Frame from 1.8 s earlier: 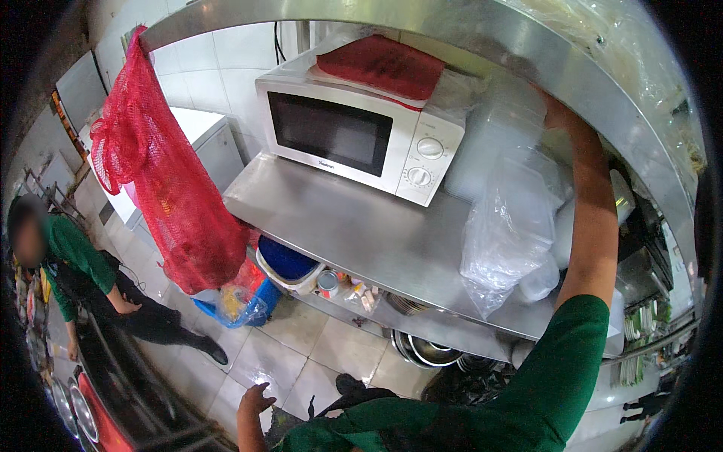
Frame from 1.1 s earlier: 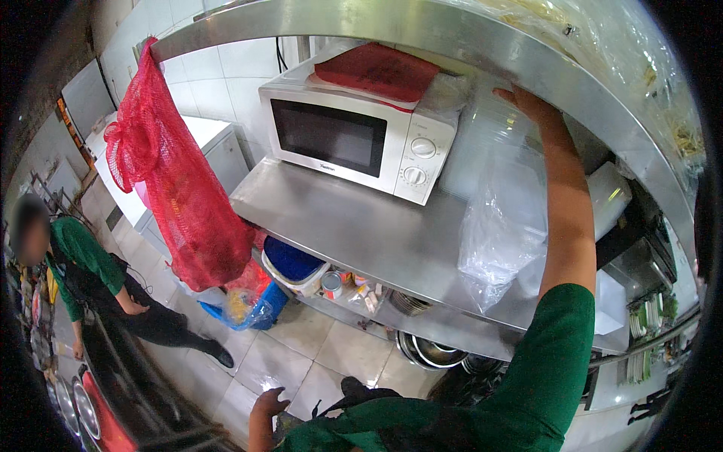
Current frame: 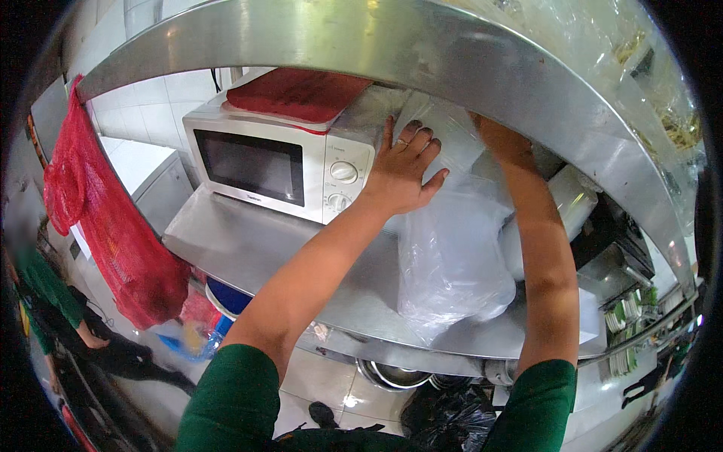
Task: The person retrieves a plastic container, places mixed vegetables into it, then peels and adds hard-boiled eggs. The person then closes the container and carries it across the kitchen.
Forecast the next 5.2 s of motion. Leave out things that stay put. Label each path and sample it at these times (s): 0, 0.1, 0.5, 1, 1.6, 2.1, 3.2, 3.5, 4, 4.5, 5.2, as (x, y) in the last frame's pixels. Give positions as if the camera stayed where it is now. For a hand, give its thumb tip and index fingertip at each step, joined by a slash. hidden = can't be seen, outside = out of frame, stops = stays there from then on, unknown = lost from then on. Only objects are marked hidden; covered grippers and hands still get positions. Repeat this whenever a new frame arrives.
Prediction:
clear plastic container: (443, 133) (443, 138) (427, 141) (211, 291) (215, 332) (217, 350) (141, 429) hidden hidden outside hidden
left hand: (440, 173)/(438, 144) (439, 174)/(437, 147) (415, 163)/(418, 140) (164, 276)/(197, 261) (179, 319)/(200, 308) (175, 349)/(201, 337) (122, 445)/(127, 428) unknown
right hand: (463, 106)/(467, 82) (470, 101)/(476, 79) (480, 126)/(509, 100) (499, 197)/(496, 193) (484, 188)/(478, 183) (505, 179)/(497, 164) (170, 423)/(159, 414) (160, 451)/(161, 449) unknown

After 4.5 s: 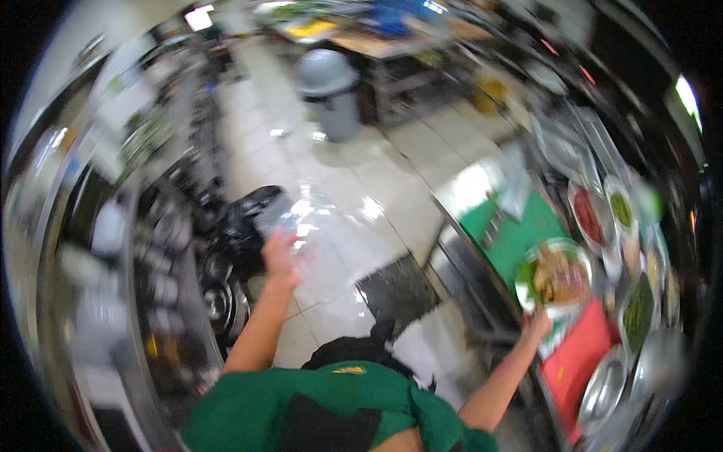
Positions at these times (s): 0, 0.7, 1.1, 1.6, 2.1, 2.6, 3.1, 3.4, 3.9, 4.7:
clear plastic container: (303, 235) (350, 189) (271, 177) (258, 90) (188, 138) (190, 111) (205, 108) (210, 97) (240, 95) (295, 118)
clear plastic lid: (398, 194) (343, 183) (276, 177) (252, 89) (184, 137) (189, 109) (203, 108) (209, 97) (241, 92) (291, 120)
white plate of pork with onion rings: (554, 278) (544, 294) (545, 232) (381, 86) (286, 33) (279, 26) (289, 29) (286, 24) hidden hidden
left hand: (278, 231)/(291, 236) (308, 180)/(322, 187) (245, 174)/(253, 179) (232, 93)/(243, 94) (172, 141)/(180, 144) (177, 109)/(181, 116) (193, 104)/(199, 109) (200, 91)/(203, 99) (242, 88)/(249, 100) (305, 101)/(308, 113)
right hand: (538, 299)/(539, 302) (536, 306)/(529, 302) (487, 232)/(483, 237) (400, 98)/(403, 111) (299, 28)/(299, 34) (286, 22)/(288, 28) (295, 27)/(296, 32) (284, 24)/(288, 26) (228, 96)/(228, 100) (220, 221)/(220, 223)

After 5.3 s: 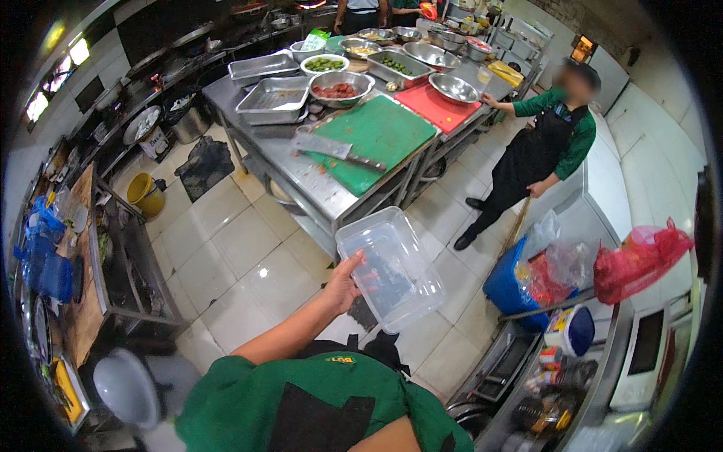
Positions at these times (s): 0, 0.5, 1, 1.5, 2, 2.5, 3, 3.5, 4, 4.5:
clear plastic container: (391, 269) (410, 152) (393, 92) (391, 97) (422, 109) (455, 131) (440, 142) (402, 113) (431, 219) (377, 379)
clear plastic lid: (390, 278) (397, 151) (386, 96) (385, 97) (422, 108) (452, 129) (437, 142) (404, 118) (430, 227) (369, 370)
scalloped metal serving bowl: (377, 35) (377, 35) (377, 35) (377, 35) (376, 38) (374, 40) (383, 41) (398, 27) (386, 64) (282, 173)
cooked mixed vegetables: hidden (377, 34) (377, 34) (377, 34) (374, 38) (372, 41) (382, 40) (394, 29) (384, 68) (284, 182)
left hand: (354, 253)/(362, 261) (378, 143)/(388, 156) (366, 83)/(376, 90) (389, 82)/(383, 95) (442, 84)/(429, 104) (482, 100)/(471, 127) (463, 123)/(451, 148) (405, 113)/(402, 125) (454, 246)/(436, 246) (418, 410)/(401, 390)
right hand: (418, 392)/(420, 394) (501, 216)/(501, 220) (472, 73)/(468, 75) (424, 29)/(421, 30) (389, 40)/(388, 43) (385, 40)/(383, 45) (399, 42)/(396, 40) (424, 27)/(423, 28) (425, 61)/(419, 58) (333, 133)/(316, 138)

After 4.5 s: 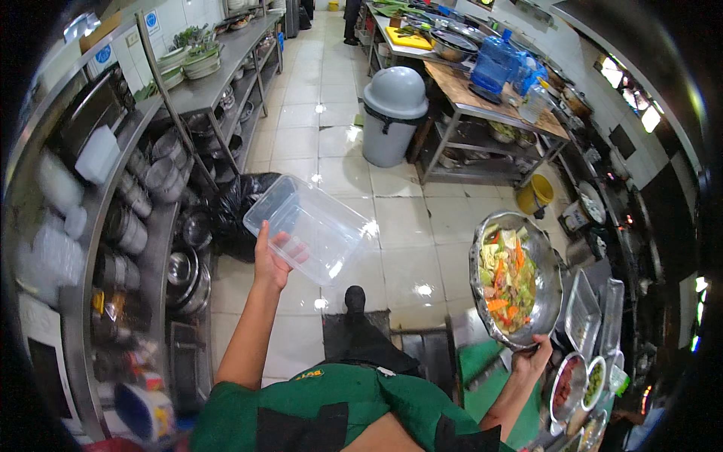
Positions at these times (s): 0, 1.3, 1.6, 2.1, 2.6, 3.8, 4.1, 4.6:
clear plastic container: (307, 228) (298, 45) (288, 49) (340, 18) (375, 16) (389, 20) stops
clear plastic lid: (317, 232) (301, 49) (290, 50) (340, 22) (379, 20) (386, 18) stops
scalloped metal serving bowl: (515, 279) (387, 47) (387, 33) (399, 22) (410, 15) (395, 6) stops
cooked mixed vegetables: (507, 278) (391, 58) (390, 43) (404, 33) (419, 22) (395, 22) stops
left hand: (257, 224)/(280, 237) (279, 40)/(285, 51) (276, 40)/(276, 55) (330, 14)/(330, 21) (374, 10)/(376, 19) (398, 17)/(396, 24) (397, 22)/(396, 29) (392, 25)/(393, 26)
right hand: (535, 336)/(535, 321) (398, 46)/(401, 47) (395, 32)/(398, 33) (400, 21)/(404, 22) (400, 17)/(403, 18) (397, 4)/(397, 3) stops

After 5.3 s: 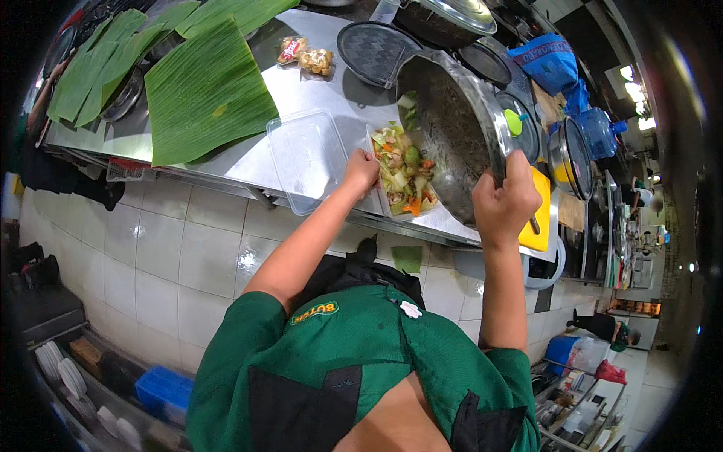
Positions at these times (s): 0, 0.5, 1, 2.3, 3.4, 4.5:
clear plastic container: (401, 172) (393, 164) (395, 155) stops
scalloped metal serving bowl: (454, 136) (431, 137) (492, 138) (499, 66) stops
cooked mixed vegetables: (403, 169) (393, 164) (394, 156) stops
brown bamboo tube: (466, 195) (466, 195) (466, 195) (466, 195) (543, 181) (459, 174)
round black tray with green chopper lid: (519, 127) (519, 127) (519, 127) (519, 127) (519, 127) (535, 118)
left hand: (375, 161)/(372, 160) (366, 149)/(365, 150) (353, 146)/(350, 146) (364, 166)/(360, 164) (353, 73)/(354, 80) (347, 73)/(348, 79)
right hand: (485, 174)/(492, 167) (472, 181)/(479, 175) (545, 167)/(547, 159) (523, 77)/(521, 78) (534, 184)/(563, 165) (517, 157)/(507, 160)

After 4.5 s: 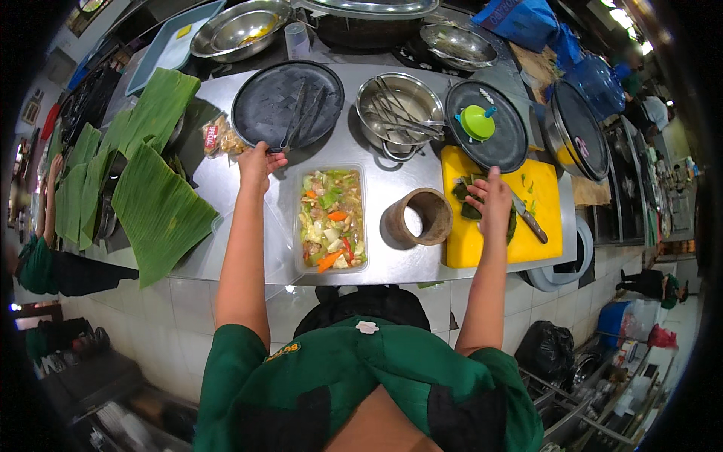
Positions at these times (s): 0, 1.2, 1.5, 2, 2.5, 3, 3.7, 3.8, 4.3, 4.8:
round black tray with green chopper lid: (486, 125) (394, 116) stops
steel condiment box lid: hidden (491, 112) (493, 109) (489, 90) (483, 98) (493, 114) hidden hidden hidden hidden
small metal bowl of quail eggs: hidden hidden hidden hidden hidden hidden (288, 254) (288, 254) (288, 254) (304, 187)
left hand: (264, 143)/(269, 146) (231, 272)/(238, 266) (232, 290)/(236, 283) (302, 268)/(303, 261) (321, 273)/(316, 267) (336, 324)/(320, 321) (356, 380)/(358, 380) (362, 386)/(365, 386) (369, 387)/(370, 385) (378, 396)/(379, 394)
right hand: (488, 171)/(482, 174) (463, 141)/(462, 148) (509, 147)/(507, 125) (524, 109)/(509, 93) (518, 114)/(509, 101) (532, 147)/(533, 128) (305, 317)/(284, 307) (297, 332)/(280, 324) (330, 278)/(332, 273) (328, 180)/(327, 184)

